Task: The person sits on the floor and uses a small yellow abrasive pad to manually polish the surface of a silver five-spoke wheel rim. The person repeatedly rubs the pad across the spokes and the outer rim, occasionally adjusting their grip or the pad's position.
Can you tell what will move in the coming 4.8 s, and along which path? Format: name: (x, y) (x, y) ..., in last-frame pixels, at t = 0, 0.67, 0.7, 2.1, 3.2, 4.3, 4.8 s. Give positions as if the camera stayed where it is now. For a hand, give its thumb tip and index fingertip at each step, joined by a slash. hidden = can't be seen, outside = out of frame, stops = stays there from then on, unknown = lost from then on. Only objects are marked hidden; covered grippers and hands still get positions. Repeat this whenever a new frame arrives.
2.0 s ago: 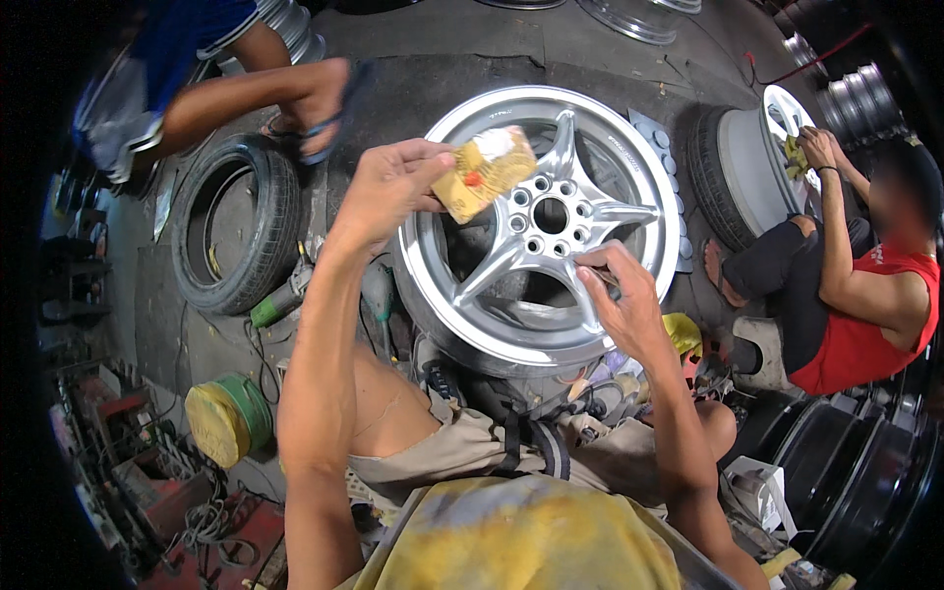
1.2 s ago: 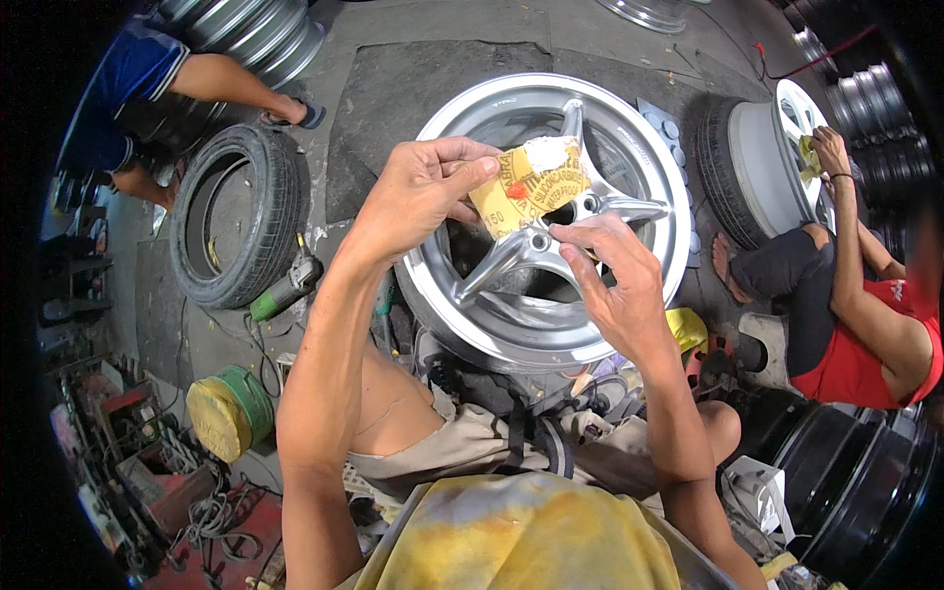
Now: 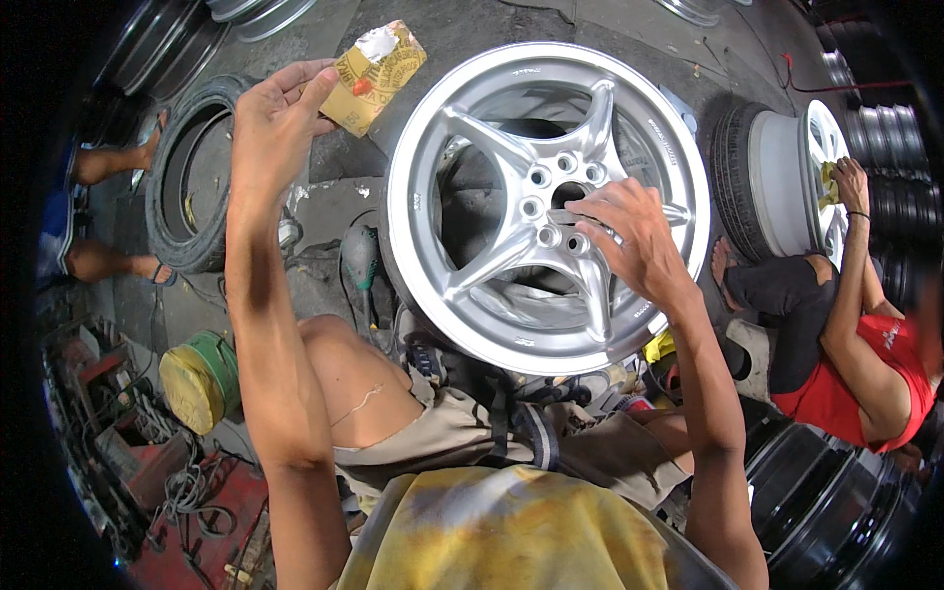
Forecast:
yellow sandpaper piece with white and red putty: (372, 77) (381, 77) (381, 77) (395, 81) (442, 297) (471, 4) (403, 26)
small gray putty blade: (566, 218) (563, 220) (563, 220) (566, 220) (653, 179) (631, 296) (686, 295)
left hand: (334, 70)/(339, 68) (343, 69)/(349, 68) (343, 69)/(349, 68) (359, 70)/(364, 65) (418, 264)/(419, 267) outside (360, 17)/(375, 10)
right hand: (587, 229)/(579, 208) (588, 232)/(579, 210) (589, 233)/(580, 211) (590, 232)/(582, 210) (668, 189)/(671, 186) (647, 308)/(634, 312) (695, 302)/(687, 311)

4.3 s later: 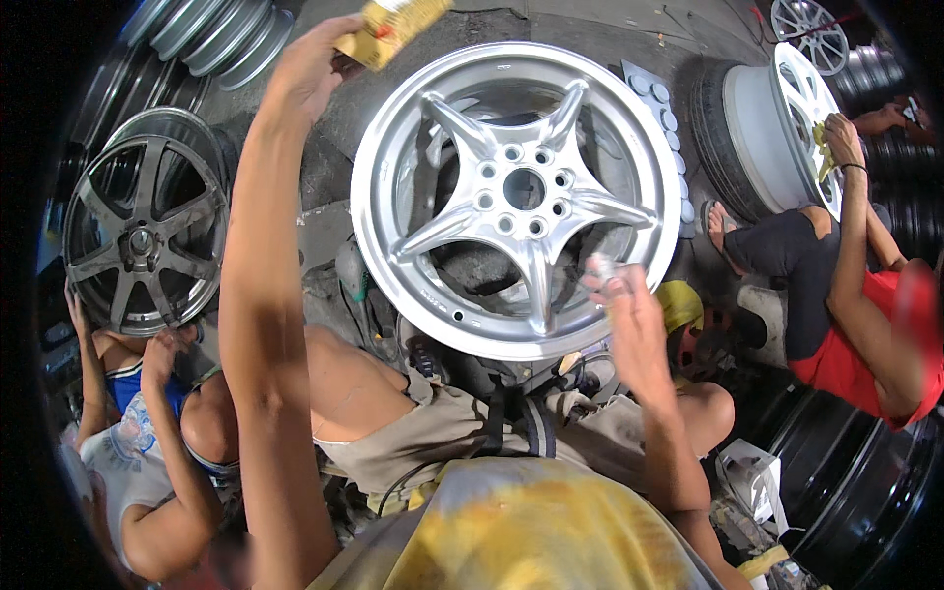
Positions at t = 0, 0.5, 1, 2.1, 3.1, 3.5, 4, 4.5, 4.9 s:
yellow sandpaper piece with white and red putty: (392, 25) (332, 61) (324, 66) (418, 99) (408, 90) (405, 87) (406, 86) (402, 86) (371, 76)
small gray putty blade: (602, 270) (666, 262) (612, 234) (557, 227) (548, 197) (551, 198) (550, 199) (549, 201) (566, 200)
left hand: (363, 22)/(372, 26) (291, 64)/(307, 53) (281, 68)/(294, 59) (379, 88)/(390, 91) (370, 83)/(381, 81) (367, 82)/(379, 80) (365, 80)/(377, 79) (362, 82)/(376, 79) (330, 79)/(342, 74)
right hand: (619, 279)/(609, 286) (676, 267)/(671, 278) (623, 248)/(624, 232) (581, 243)/(570, 218) (575, 203)/(540, 196) (580, 203)/(543, 194) (576, 198)/(546, 193) (574, 198)/(548, 194) (595, 196)/(573, 188)

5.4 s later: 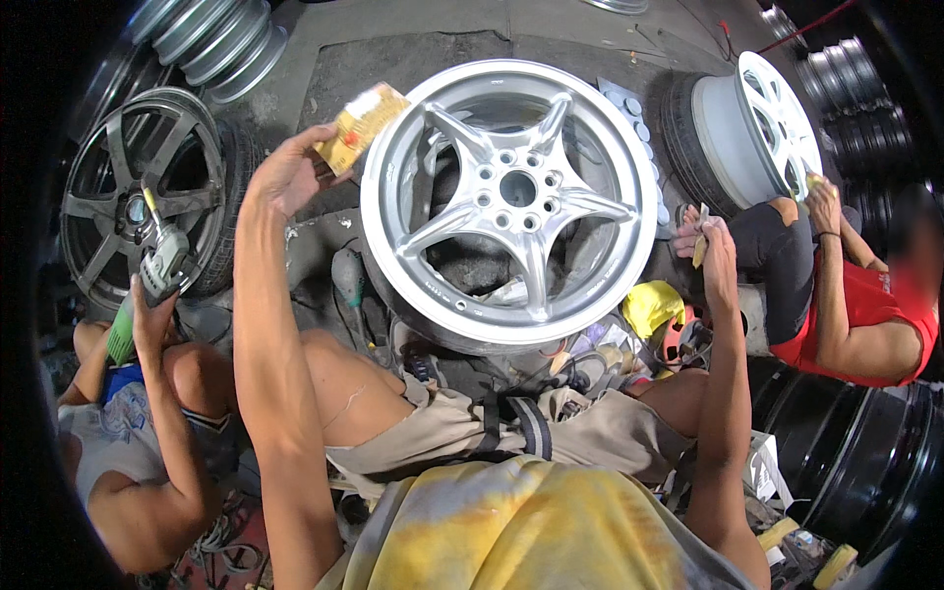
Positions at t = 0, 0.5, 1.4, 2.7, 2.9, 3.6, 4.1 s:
yellow sandpaper piece with white and red putty: (361, 128) (398, 186) (335, 77) (374, 68) (375, 64) (488, 113) (464, 121)
small gray putty blade: (701, 233) (665, 187) (685, 212) (513, 200) (510, 196) (586, 171) (584, 198)
left hand: (331, 124)/(342, 133) (369, 166)/(376, 170) (313, 77)/(323, 82) (335, 67)/(346, 65) (339, 67)/(349, 65) (450, 96)/(459, 97) (417, 107)/(436, 108)
right hand: (709, 219)/(692, 221) (674, 178)/(657, 181) (684, 234)/(677, 242) (534, 202)/(522, 187) (535, 202)/(521, 186) (572, 180)/(571, 184) (573, 196)/(577, 203)

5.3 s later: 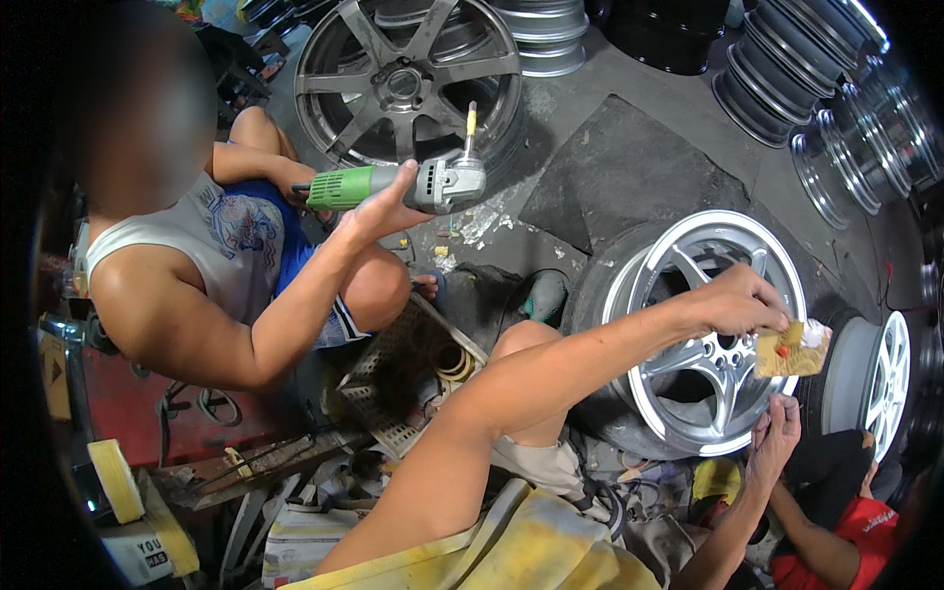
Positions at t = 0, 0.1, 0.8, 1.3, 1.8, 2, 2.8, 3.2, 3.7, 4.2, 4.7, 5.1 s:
yellow sandpaper piece with white and red putty: (792, 350) (796, 355) (790, 328) (786, 339) (775, 322) (771, 321) (782, 337) (781, 339) (775, 321) (774, 318) (773, 320) (777, 329)
small gray putty blade: hidden hidden hidden (776, 450) (792, 431) (762, 414) (752, 372) (770, 367) (751, 393) (743, 407) (735, 422) (743, 438)
left hand: (783, 323)/(783, 323) (785, 331)/(786, 331) (776, 313)/(777, 311) (771, 325)/(771, 321) (765, 299)/(762, 302) (763, 298)/(759, 299) (779, 314)/(771, 313) (778, 314)/(771, 313) (766, 297)/(764, 297) (762, 295)/(762, 297) (762, 296)/(761, 297) (769, 306)/(766, 307)
right hand: (777, 397)/(774, 400) (781, 402)/(777, 405) (784, 435)/(779, 439) (776, 438)/(772, 438) (793, 441)/(789, 425) (764, 430)/(766, 423) (756, 386)/(754, 379) (772, 382)/(774, 375) (754, 404)/(752, 397) (747, 420)/(744, 415) (739, 430)/(737, 424) (745, 448)/(743, 442)

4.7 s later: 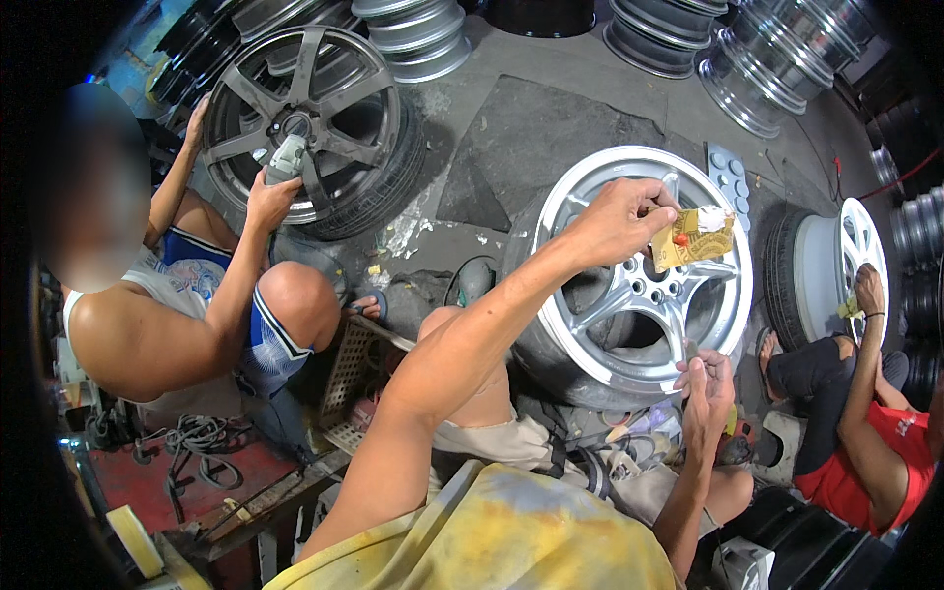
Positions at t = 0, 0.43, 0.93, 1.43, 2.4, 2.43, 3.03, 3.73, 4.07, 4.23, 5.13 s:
yellow sandpaper piece with white and red putty: (692, 237) (700, 245) (718, 264) (679, 168) (584, 132) (584, 133) (655, 186) (688, 230) (692, 233) (691, 234) (595, 133)
small gray putty blade: (692, 353) (706, 367) (726, 410) (727, 413) (698, 355) (697, 355) (696, 332) (681, 281) (693, 304) (684, 301) (691, 281)
left hand: (671, 216)/(672, 218) (682, 224)/(682, 226) (700, 239)/(700, 240) (650, 155)/(652, 152) (561, 120)/(559, 123) (561, 121)/(559, 124) (632, 168)/(632, 177) (669, 207)/(668, 214) (675, 210)/(672, 215) (675, 211)/(674, 217) (571, 124)/(569, 125)
right hand: (698, 360)/(695, 355) (712, 377)/(709, 372) (730, 419)/(727, 412) (731, 424)/(727, 418) (708, 367)/(699, 357) (709, 366)/(701, 357) (695, 342)/(698, 323) (684, 303)/(694, 281) (684, 313)/(695, 284) (684, 302)/(690, 275) (690, 274)/(683, 267)

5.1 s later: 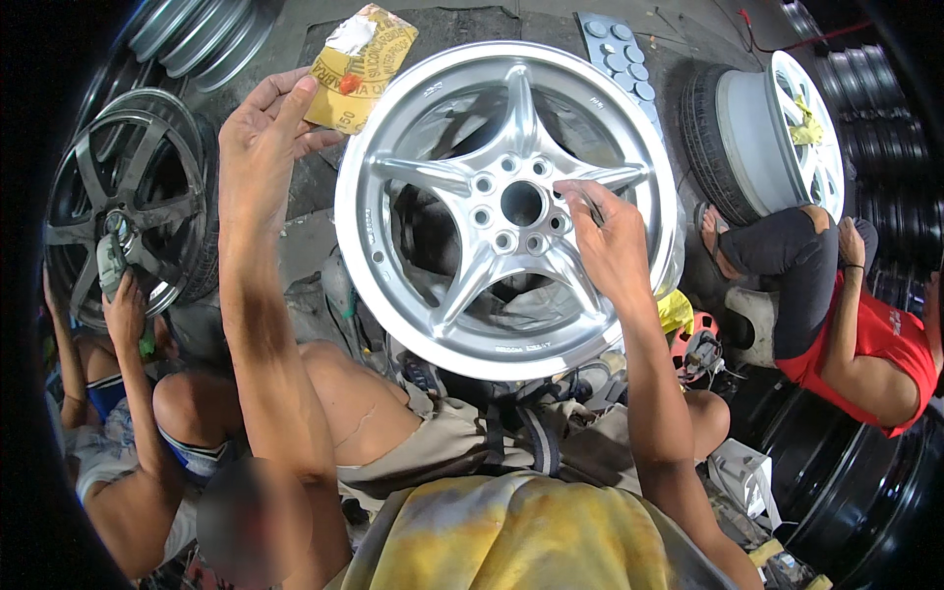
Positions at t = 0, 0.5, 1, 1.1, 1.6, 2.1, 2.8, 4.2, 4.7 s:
yellow sandpaper piece with white and red putty: (360, 68) (372, 72) (372, 70) (372, 70) (370, 70) (367, 72) (386, 242) (510, 70) (527, 79)
small gray putty blade: (581, 204) (569, 201) (595, 197) (588, 196) (554, 185) (549, 189) (689, 165) (692, 289) (706, 297)
silver five-spoke wheel rim: (516, 206) (516, 206) (516, 206) (516, 206) (516, 206) (516, 206) (514, 199) (546, 221) (544, 222)
left hand: (313, 79)/(324, 76) (324, 78)/(336, 77) (325, 76)/(337, 74) (327, 75)/(339, 72) (322, 78)/(335, 74) (319, 84)/(330, 78) (355, 213)/(355, 220) (458, 46)/(467, 57) (466, 49)/(479, 59)
right hand: (576, 197)/(566, 187) (563, 193)/(553, 185) (581, 189)/(572, 182) (575, 191)/(566, 184) (546, 184)/(537, 178) (542, 185)/(533, 177) (679, 165)/(664, 154) (695, 284)/(684, 267) (691, 288)/(684, 269)

